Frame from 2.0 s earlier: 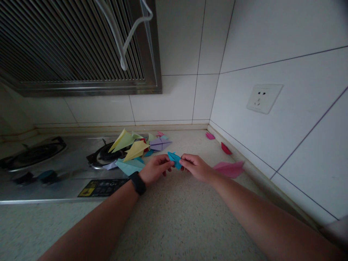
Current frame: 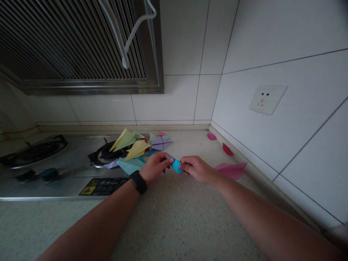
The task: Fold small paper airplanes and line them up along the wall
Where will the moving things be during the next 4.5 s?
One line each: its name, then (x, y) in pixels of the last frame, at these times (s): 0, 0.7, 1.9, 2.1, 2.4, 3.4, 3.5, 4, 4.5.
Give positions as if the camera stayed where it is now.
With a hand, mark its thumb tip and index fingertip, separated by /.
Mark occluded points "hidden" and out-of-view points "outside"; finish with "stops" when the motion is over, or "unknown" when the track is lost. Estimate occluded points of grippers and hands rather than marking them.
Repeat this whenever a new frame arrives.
small blue paper boat: (177, 166) (178, 162) (176, 158) (176, 156) (177, 153) (181, 147) (179, 149) (180, 151) (208, 130)
left hand: (175, 159)/(172, 164) (174, 159)/(171, 164) (170, 153)/(169, 159) (165, 149)/(168, 154) (162, 147)/(167, 153) (170, 153)/(174, 161) (171, 153)/(174, 161) (177, 163)/(178, 170) (178, 166)/(178, 174)
right hand: (179, 166)/(182, 173) (180, 160)/(182, 167) (183, 166)/(183, 161) (183, 166)/(184, 161) (181, 162)/(183, 158) (184, 157)/(184, 155) (183, 159)/(185, 153) (189, 158)/(186, 154) (211, 137)/(212, 137)

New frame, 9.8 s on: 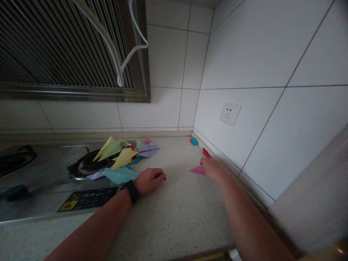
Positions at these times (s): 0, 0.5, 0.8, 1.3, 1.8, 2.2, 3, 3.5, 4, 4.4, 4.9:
small blue paper boat: (136, 160) (136, 160) (136, 160) (136, 160) (136, 160) (139, 161) (164, 173) (166, 173) (167, 173) (166, 174) (167, 162)
left hand: (164, 175)/(165, 180) (163, 181)/(163, 181) (140, 162)/(142, 161) (138, 166)/(139, 162) (141, 166)/(138, 167) (142, 168)/(140, 167) (156, 173)/(159, 172) (163, 176)/(165, 172) (164, 175)/(165, 173) (165, 176)/(166, 176) (164, 168)/(163, 160)
right hand: (203, 166)/(201, 166) (172, 174)/(168, 172) (172, 176)/(167, 176) (174, 179)/(171, 179) (174, 181)/(170, 181) (174, 181)/(171, 181) (175, 173)/(172, 165) (173, 173)/(172, 173) (173, 174)/(172, 174) (169, 176)/(167, 174) (171, 164)/(170, 164)

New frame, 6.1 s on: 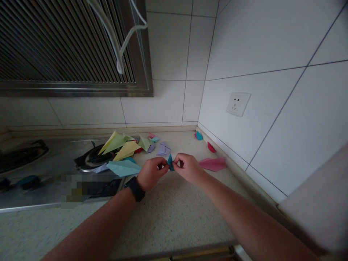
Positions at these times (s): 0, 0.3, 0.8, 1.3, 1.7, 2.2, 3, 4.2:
small blue paper boat: (171, 163) (171, 163) (172, 164) (166, 157) (166, 157) (163, 153) (206, 144) (207, 146)
left hand: (168, 167)/(168, 169) (169, 166)/(168, 169) (171, 164)/(169, 167) (164, 158)/(163, 162) (164, 158)/(164, 161) (162, 155)/(160, 158) (167, 170)/(167, 173) (168, 173)/(168, 177)
right hand: (174, 164)/(175, 166) (174, 165)/(176, 166) (174, 162)/(176, 165) (175, 165)/(175, 167) (175, 164)/(176, 166) (177, 163)/(171, 163) (206, 151)/(208, 155) (206, 147)/(212, 153)

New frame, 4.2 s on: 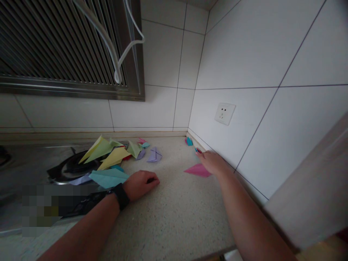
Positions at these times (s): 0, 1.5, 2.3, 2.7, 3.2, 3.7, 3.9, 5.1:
small blue paper boat: (197, 152) hidden (191, 155) (193, 154) (198, 154) stops

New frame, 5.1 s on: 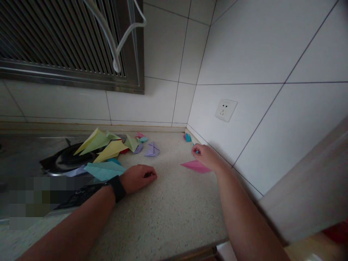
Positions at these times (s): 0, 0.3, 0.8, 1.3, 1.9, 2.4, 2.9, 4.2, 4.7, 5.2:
lavender paper airplane: (152, 150) (152, 150) (152, 150) (153, 149) (164, 151) (165, 151) (162, 157) (159, 162) stops
left hand: (156, 177)/(156, 179) (156, 177)/(156, 178) (153, 167)/(156, 164) (153, 162)/(155, 153) (152, 157)/(153, 152) (152, 157)/(155, 153) (154, 158)/(149, 149) (153, 159)/(152, 161) (153, 159)/(153, 159) (153, 163)/(152, 150)
right hand: (194, 152)/(193, 153) (194, 166)/(192, 166) (193, 159)/(190, 157) (183, 157)/(180, 156) (174, 164)/(173, 156) (174, 159)/(172, 148) (173, 157)/(170, 158) (169, 163)/(170, 168) (169, 164)/(172, 168) (170, 169)/(166, 162)

